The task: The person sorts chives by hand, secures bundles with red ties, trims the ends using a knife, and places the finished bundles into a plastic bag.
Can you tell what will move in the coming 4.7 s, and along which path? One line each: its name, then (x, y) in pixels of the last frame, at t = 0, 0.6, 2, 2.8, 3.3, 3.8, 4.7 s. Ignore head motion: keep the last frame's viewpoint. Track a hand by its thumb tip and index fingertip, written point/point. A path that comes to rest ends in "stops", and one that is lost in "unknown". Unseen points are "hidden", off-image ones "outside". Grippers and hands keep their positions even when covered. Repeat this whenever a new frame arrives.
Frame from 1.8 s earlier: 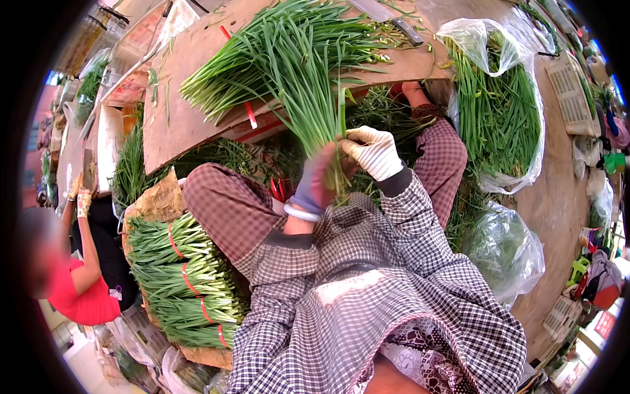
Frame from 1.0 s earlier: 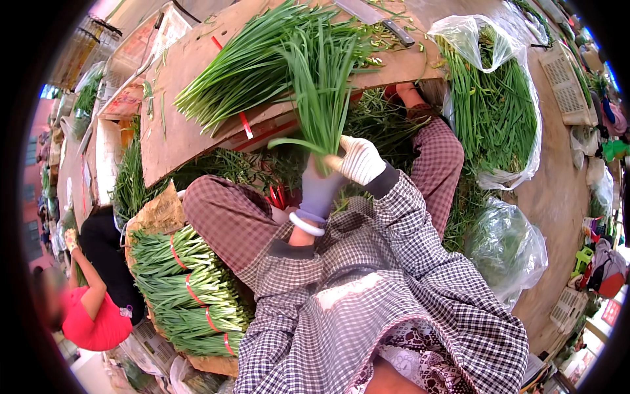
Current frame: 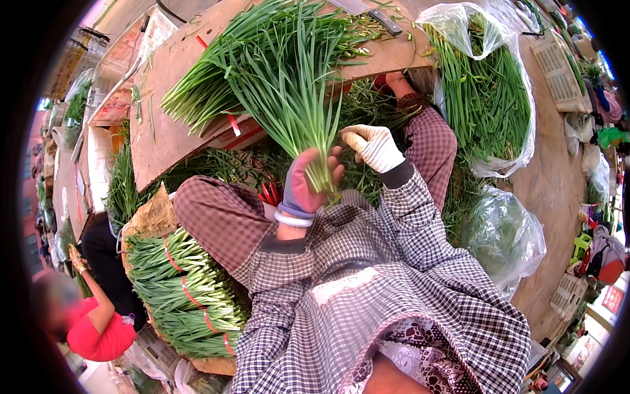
handful of green chives: (300, 113) (302, 118) (300, 106) (309, 105) (313, 105) (309, 110) (316, 114)
left hand: (308, 151)/(325, 147) (297, 149)/(322, 138) (312, 157)/(326, 147) (323, 156)/(335, 152) (323, 161)/(340, 151) (321, 158)/(338, 153) (336, 155)/(349, 157)
right hand: (347, 135)/(342, 132) (333, 151)/(339, 151) (304, 178)/(307, 175) (381, 134)/(383, 129) (347, 140)/(344, 139) (344, 134)/(346, 137) (343, 156)/(350, 151)

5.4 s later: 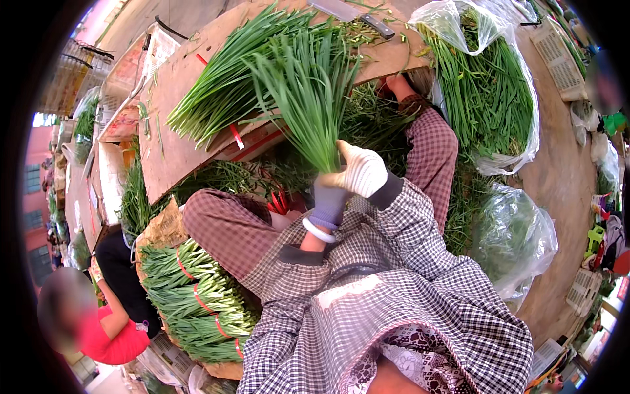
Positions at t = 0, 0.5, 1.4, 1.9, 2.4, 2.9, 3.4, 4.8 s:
handful of green chives: (310, 113) (319, 115) (324, 119) (322, 121) (323, 131) (325, 133) (326, 138) (291, 172)
left hand: (351, 174)/(349, 173) (349, 170)/(353, 165) (346, 172)/(352, 163) (350, 185)/(351, 186) (348, 203)/(346, 205) (345, 203)/(343, 209) (349, 212)/(345, 215) (301, 258)/(298, 250)
right hand: (330, 176)/(342, 144) (348, 160)/(343, 149) (365, 139)/(364, 134) (348, 128)/(354, 123) (363, 111)/(363, 102) (374, 117)/(370, 111) (365, 118)/(366, 112) (339, 141)/(338, 141)

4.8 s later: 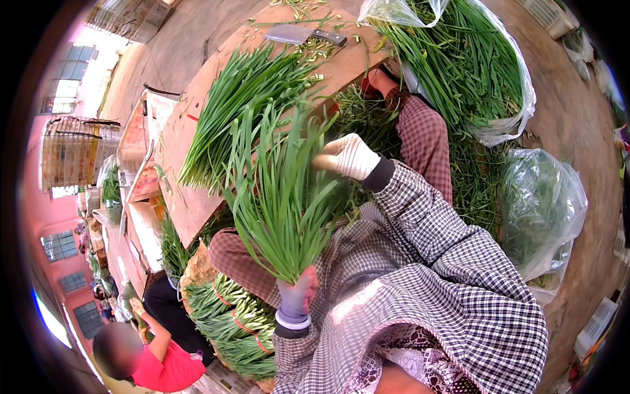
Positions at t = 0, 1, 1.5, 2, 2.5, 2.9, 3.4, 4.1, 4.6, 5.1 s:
handful of green chives: (283, 202) (273, 222) (280, 222) (282, 222) (285, 221) (289, 228) (293, 232) (294, 231) (296, 233) (283, 238)
left hand: (311, 274)/(309, 268) (299, 286)/(299, 284) (307, 287)/(307, 284) (307, 284)/(309, 287) (316, 282)/(316, 280) (311, 288)/(311, 285) (312, 294)/(311, 290) (309, 297)/(306, 291) (313, 293)/(311, 288) (298, 296)/(296, 303)
right hand: (317, 162)/(320, 162) (291, 161)/(288, 154) (274, 209)/(293, 193) (281, 201)/(278, 198) (282, 200)/(279, 194) (316, 157)/(310, 155) (300, 177)/(299, 171) (310, 171)/(307, 163) (294, 203)/(291, 199) (379, 138)/(384, 134)

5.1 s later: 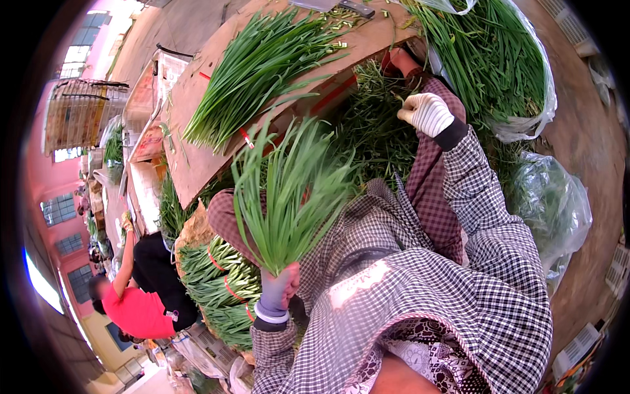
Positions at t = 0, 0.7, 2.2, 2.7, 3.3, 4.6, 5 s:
handful of green chives: (287, 202) (294, 189) (316, 182) (305, 195) (344, 196) (232, 92) hidden
left hand: (296, 265)/(292, 273) (295, 267)/(294, 264) (238, 226)/(237, 216) (301, 202)/(278, 168) (336, 165)/(334, 153) (228, 165)/(183, 145) (248, 125)/(209, 92)
right hand: (399, 113)/(404, 110) (318, 136)/(317, 121) (265, 253)/(239, 210) (299, 209)/(294, 190) (302, 163)/(300, 152) (244, 92)/(242, 87) (242, 102)/(242, 96)

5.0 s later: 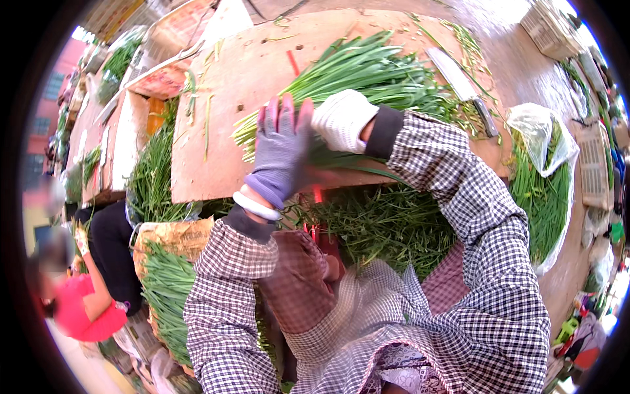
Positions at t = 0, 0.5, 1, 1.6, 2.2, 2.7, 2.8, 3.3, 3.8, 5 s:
large bundle of green chives: (340, 94) (354, 96) (355, 98) (351, 107) (353, 106) (355, 95) (346, 95) (351, 123) (352, 131) (366, 168)
red tie strip: (317, 192) (317, 192) (317, 192) (315, 186) (331, 172) (317, 149) (320, 147) (313, 139) (315, 143) (298, 127)
left hand: (324, 168)/(309, 99) (316, 161)/(309, 97) (314, 160)/(309, 97) (315, 160)/(311, 98) (316, 163)/(313, 102) (320, 146)/(316, 105) (324, 148)/(315, 106) (322, 143)/(297, 77) (317, 154)/(299, 99) (341, 200)/(323, 138)
right hand: (333, 136)/(338, 129) (489, 175)/(495, 170) (360, 219)/(367, 208) (316, 194)/(310, 195) (329, 179)/(323, 185) (323, 141)/(321, 149) (313, 106)/(312, 105) (311, 98)/(321, 98) (312, 108)/(323, 107) (282, 98)/(284, 95)

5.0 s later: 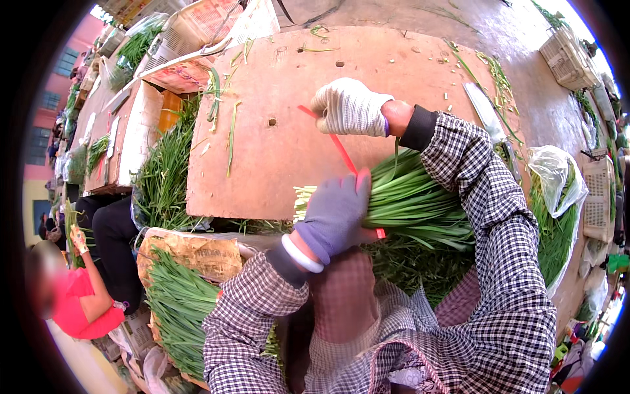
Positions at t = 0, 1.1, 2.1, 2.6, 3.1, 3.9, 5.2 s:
large bundle of green chives: (394, 197) (414, 154) (462, 166) (438, 153) (432, 146) (423, 144) (424, 143)
red tie strip: (345, 158) (360, 182) (415, 187) (376, 170) (371, 171) (371, 183) (367, 180)
left hand: (375, 232)/(363, 169) (366, 200)/(351, 142) (414, 208)/(405, 169) (393, 193)/(381, 162) (390, 188)/(379, 143) (390, 198)/(384, 156) (386, 195)/(379, 151)
right hand: (325, 121)/(327, 117) (375, 205)/(385, 200) (447, 201)/(448, 195) (502, 249)/(501, 247) (528, 245)/(527, 243) (560, 217)/(570, 210) (548, 200)/(555, 187)

